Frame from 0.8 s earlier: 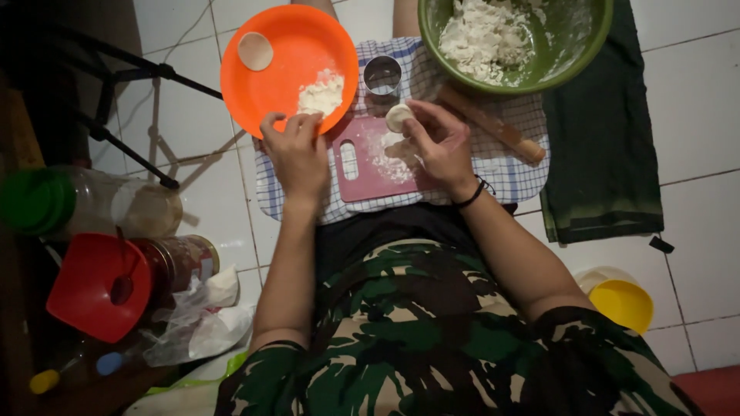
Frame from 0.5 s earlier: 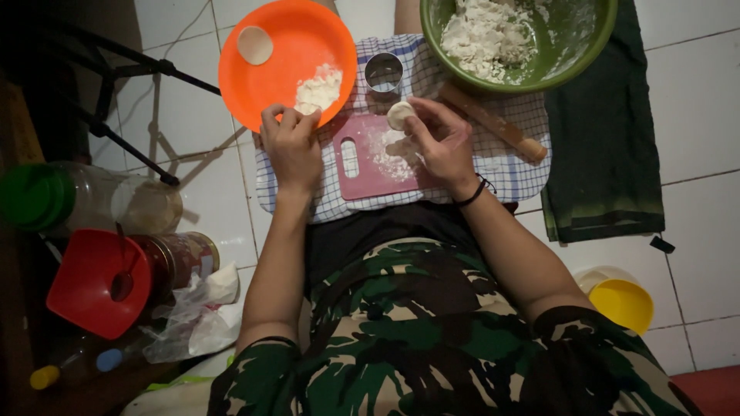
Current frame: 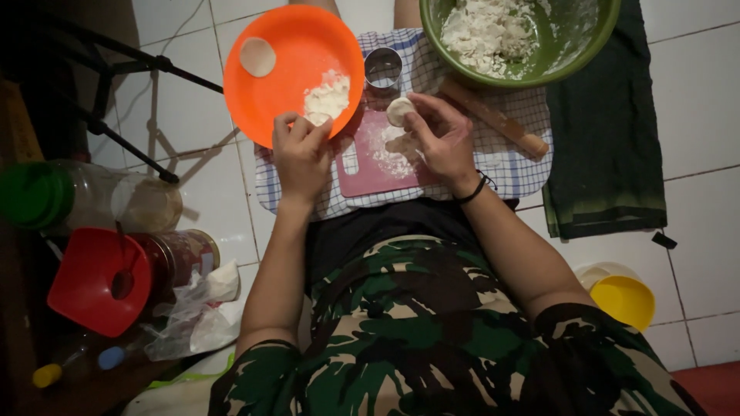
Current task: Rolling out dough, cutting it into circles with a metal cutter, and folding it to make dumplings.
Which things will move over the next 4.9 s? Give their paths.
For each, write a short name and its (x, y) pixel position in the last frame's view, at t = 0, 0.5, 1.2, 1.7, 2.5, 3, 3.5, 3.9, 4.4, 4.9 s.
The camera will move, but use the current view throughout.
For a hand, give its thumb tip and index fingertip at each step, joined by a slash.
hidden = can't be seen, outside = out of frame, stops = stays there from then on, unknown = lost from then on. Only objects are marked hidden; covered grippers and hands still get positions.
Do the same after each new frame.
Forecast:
small thick round of dough: (400, 111) (398, 111) (390, 116) (387, 116) (386, 116) (385, 115) (381, 121) (379, 123) (380, 121) (391, 112)
left hand: (332, 133)/(333, 126) (329, 132)/(328, 124) (321, 142)/(326, 122) (323, 145)/(326, 123) (327, 145)/(319, 119) (210, 140)/(197, 128) (213, 134)/(194, 131) (219, 141)/(198, 134) (221, 144)/(206, 133) (378, 124)/(360, 98)
right hand: (405, 113)/(407, 94) (404, 112)/(405, 93) (394, 117)/(392, 98) (391, 117)/(389, 97) (388, 119)/(387, 97) (387, 120)/(385, 98) (384, 123)/(381, 104) (385, 123)/(380, 104) (386, 124)/(380, 105) (393, 118)/(393, 96)

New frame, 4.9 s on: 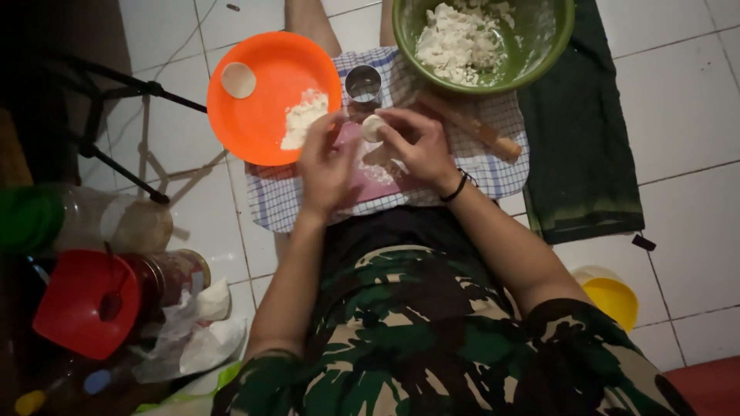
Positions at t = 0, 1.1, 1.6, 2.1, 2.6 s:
left hand: (361, 138)/(343, 114) (383, 130)/(375, 114) (388, 132)/(377, 112) (387, 132)/(382, 116) (375, 133)/(377, 121)

